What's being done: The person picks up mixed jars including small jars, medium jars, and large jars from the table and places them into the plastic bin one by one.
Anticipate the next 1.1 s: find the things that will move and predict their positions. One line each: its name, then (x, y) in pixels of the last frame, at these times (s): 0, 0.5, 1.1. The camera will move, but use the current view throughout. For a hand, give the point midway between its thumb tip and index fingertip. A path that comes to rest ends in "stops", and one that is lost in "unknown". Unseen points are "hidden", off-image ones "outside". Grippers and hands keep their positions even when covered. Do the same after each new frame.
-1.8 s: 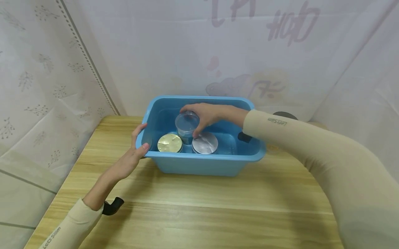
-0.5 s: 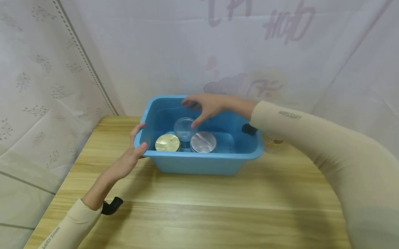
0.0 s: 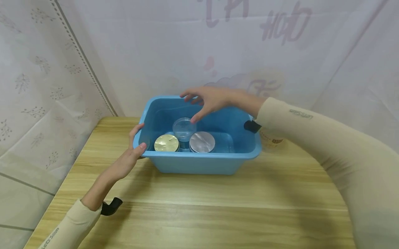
right hand: (191, 109) (207, 97) (230, 89)

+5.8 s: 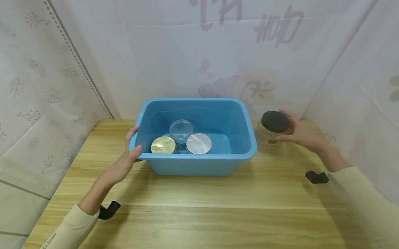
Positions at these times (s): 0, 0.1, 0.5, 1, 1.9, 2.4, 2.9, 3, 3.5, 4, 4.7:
large jar with black lid: (271, 131) (271, 131) (271, 131) (271, 131) (272, 131) (277, 128) (282, 114) (283, 111) (282, 96) (278, 87) (277, 81)
right hand: (287, 124) (284, 125) (279, 126) (279, 126) (280, 127) (286, 122) (289, 109) (291, 106) (292, 92) (288, 83) (288, 77)

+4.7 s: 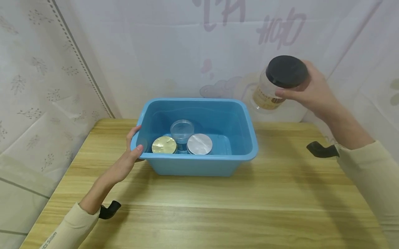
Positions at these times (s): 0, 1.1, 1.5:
large jar with black lid: (279, 83) (269, 68) (258, 69)
right hand: (289, 79) (282, 64) (270, 65)

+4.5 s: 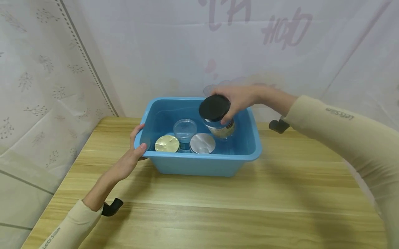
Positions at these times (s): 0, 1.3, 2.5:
large jar with black lid: (218, 118) (220, 127) (225, 132)
right hand: (222, 112) (228, 121) (231, 116)

